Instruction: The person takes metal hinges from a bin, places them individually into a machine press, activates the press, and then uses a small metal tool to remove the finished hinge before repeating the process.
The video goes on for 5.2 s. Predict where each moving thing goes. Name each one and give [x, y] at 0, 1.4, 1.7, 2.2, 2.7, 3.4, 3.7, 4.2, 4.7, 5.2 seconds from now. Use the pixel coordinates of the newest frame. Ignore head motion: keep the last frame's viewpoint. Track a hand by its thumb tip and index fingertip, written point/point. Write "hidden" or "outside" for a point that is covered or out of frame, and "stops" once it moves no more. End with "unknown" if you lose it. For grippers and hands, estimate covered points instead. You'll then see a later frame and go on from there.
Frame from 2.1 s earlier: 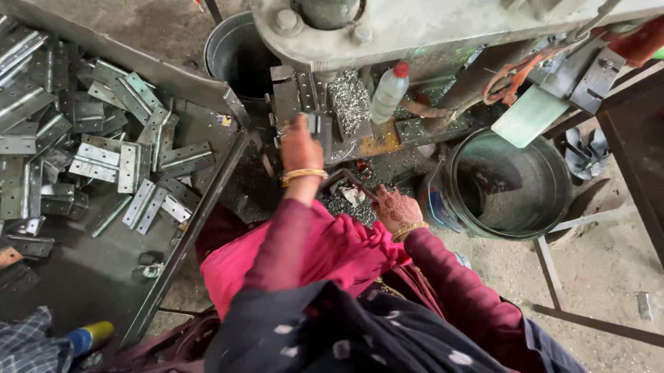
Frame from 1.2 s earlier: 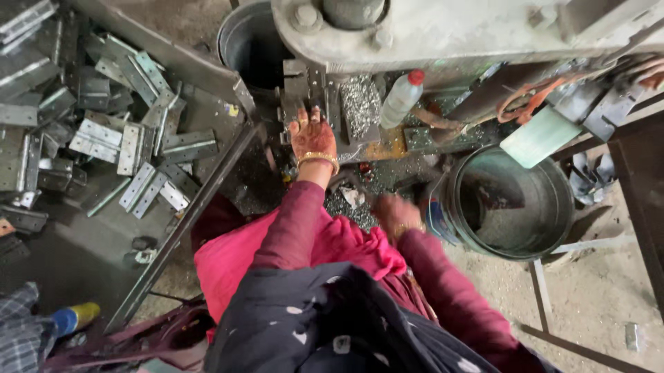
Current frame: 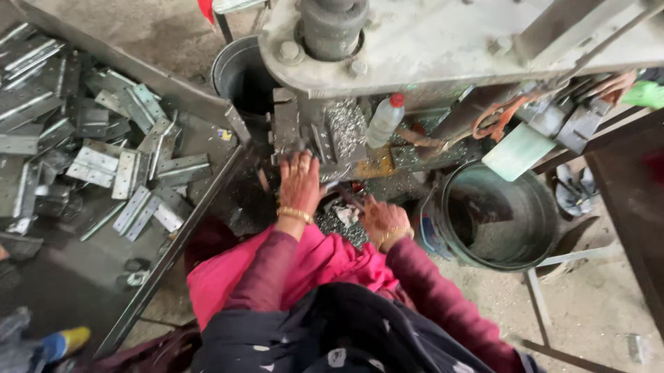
bent metal lever handle: [347, 193] [356, 203] [352, 202] [355, 201] [360, 199] [359, 186] [354, 190] [361, 202] [356, 200] [357, 195]
steel hinge: [322, 143] [313, 130] [306, 122] [313, 113] [319, 97] [319, 97] [319, 97] [319, 97] hidden hidden
steel hinge: hidden hidden hidden hidden hidden [200, 147] [303, 130] [318, 126] [315, 114] [320, 108]
left hand: [321, 172]/[314, 154] [324, 149]/[321, 139] [322, 139]/[317, 126] [320, 138]/[323, 126] [301, 138]/[298, 121] [200, 156]/[204, 139] [298, 140]/[296, 132] [329, 148]/[324, 139] [326, 135]/[323, 123] [325, 131]/[325, 119]
right hand: [364, 216]/[373, 200] [366, 225]/[375, 219] [366, 225]/[377, 220] [365, 226]/[375, 221] [369, 228]/[379, 223] [374, 224]/[383, 216] [368, 224]/[376, 216] [374, 220]/[384, 215] [370, 228]/[382, 223] [370, 225]/[378, 222]

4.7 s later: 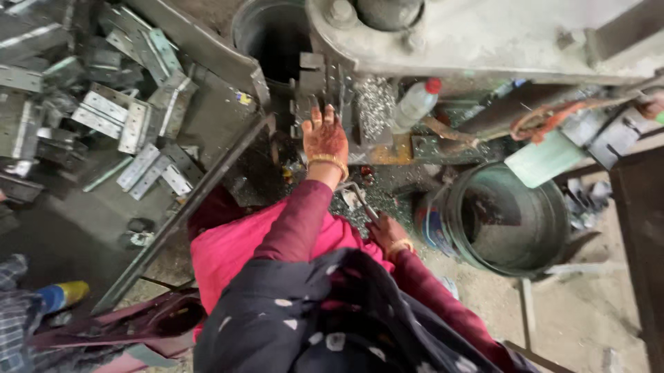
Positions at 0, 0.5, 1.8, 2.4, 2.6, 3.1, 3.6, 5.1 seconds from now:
bent metal lever handle: [359, 195] [361, 189] [371, 196] [358, 195] [366, 194] [363, 193] [363, 199] [369, 181]
steel hinge: hidden hidden [336, 126] [329, 113] [332, 109] [332, 98] [334, 91] [337, 90]
left hand: [337, 125]/[335, 112] [336, 121]/[337, 108] [344, 158]/[343, 150] [338, 144]/[334, 134] [336, 137]/[335, 130] [340, 124]/[338, 115] [342, 119]/[340, 106] [344, 154]/[343, 147]
right hand: [370, 224]/[383, 220] [371, 221]/[379, 218] [377, 219]/[390, 209] [372, 217]/[380, 217] [371, 223]/[382, 220] [374, 226]/[384, 222] [373, 232]/[375, 226] [385, 186]/[392, 181]

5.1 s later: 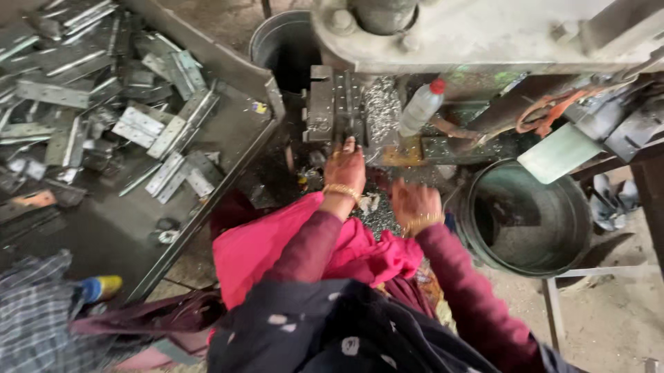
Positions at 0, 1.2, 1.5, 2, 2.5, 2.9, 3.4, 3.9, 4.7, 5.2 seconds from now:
bent metal lever handle: [380, 180] [374, 203] [372, 205] [373, 187] [382, 191] [376, 195] [377, 197] [370, 199] [348, 175] [403, 193]
steel hinge: [349, 135] [341, 115] [342, 106] hidden hidden hidden hidden hidden hidden hidden
steel hinge: hidden hidden hidden [353, 147] [347, 135] [344, 121] [344, 105] [342, 96] [353, 96] [353, 96]
steel hinge: hidden hidden hidden hidden hidden hidden hidden hidden [248, 124] [325, 167]
left hand: [356, 155]/[355, 148] [350, 134]/[349, 120] [352, 126]/[350, 115] [361, 156]/[361, 147] [355, 156]/[353, 145] [352, 141]/[352, 132] [350, 131]/[347, 125] [348, 127]/[346, 107] [248, 144]/[244, 135] [323, 171]/[320, 156]
right hand: [395, 184]/[403, 180] [385, 227]/[395, 225] [383, 233]/[393, 224] [382, 208]/[395, 201] [387, 213]/[399, 205] [383, 222]/[394, 219] [385, 224]/[394, 222] [382, 221]/[391, 219] [357, 201]/[369, 179] [349, 178]/[354, 160]

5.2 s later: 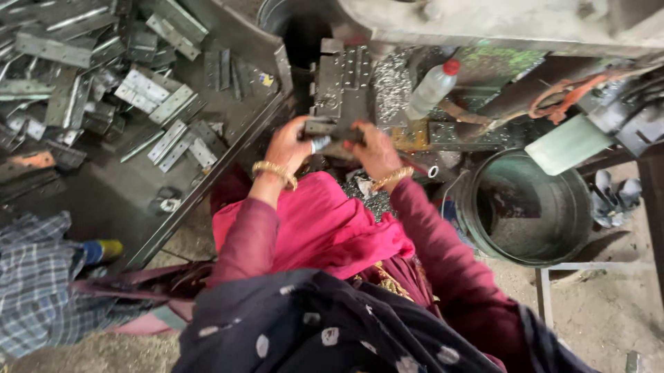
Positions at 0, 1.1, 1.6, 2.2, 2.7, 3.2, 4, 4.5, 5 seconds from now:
bent metal lever handle: [407, 164] [375, 172] [379, 165] [373, 173] [376, 169] [378, 164] [374, 158] [373, 174] [376, 171]
steel hinge: [327, 135] [343, 90] [341, 72] [346, 63] hidden hidden hidden hidden hidden
steel hinge: hidden [368, 99] [368, 99] [367, 97] [367, 96] [347, 99] [347, 67] [352, 60] [364, 55]
left hand: [324, 139]/[322, 122] [353, 111]/[351, 100] [350, 101]/[348, 97] [356, 83]/[352, 76] [376, 111]/[377, 101] [362, 122]/[352, 111] [350, 98]/[348, 91] [355, 90]/[356, 79] [188, 153]/[167, 131]
right hand: [352, 147]/[356, 128] [383, 198]/[392, 197] [383, 197]/[393, 194] [381, 205]/[384, 198] [383, 190]/[394, 182] [388, 188]/[397, 182] [379, 203]/[391, 200] [387, 198]/[393, 194] [385, 203]/[397, 203]

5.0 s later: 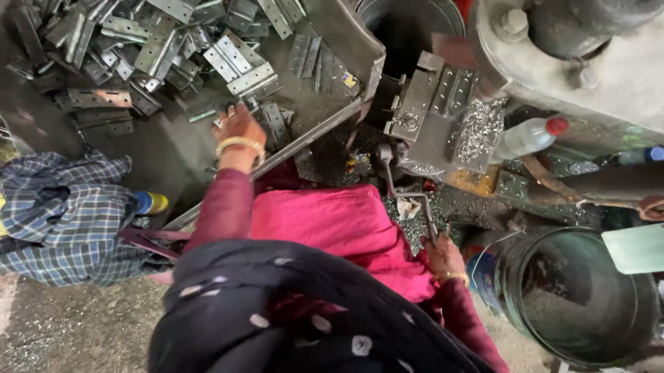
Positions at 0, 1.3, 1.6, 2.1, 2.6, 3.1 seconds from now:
steel hinge: [239, 114] [434, 111] [436, 109] [435, 101] [433, 88] [436, 96]
left hand: [252, 126]/[240, 100] [433, 133]/[433, 118] [426, 139]/[427, 124] [429, 125]/[430, 111] [426, 119]/[429, 105] [419, 154]/[419, 131]
right hand: [421, 234]/[433, 237] [433, 219]/[447, 220] [428, 224]/[438, 225] [422, 229]/[430, 233] [419, 231]/[430, 233] [422, 221]/[437, 220]

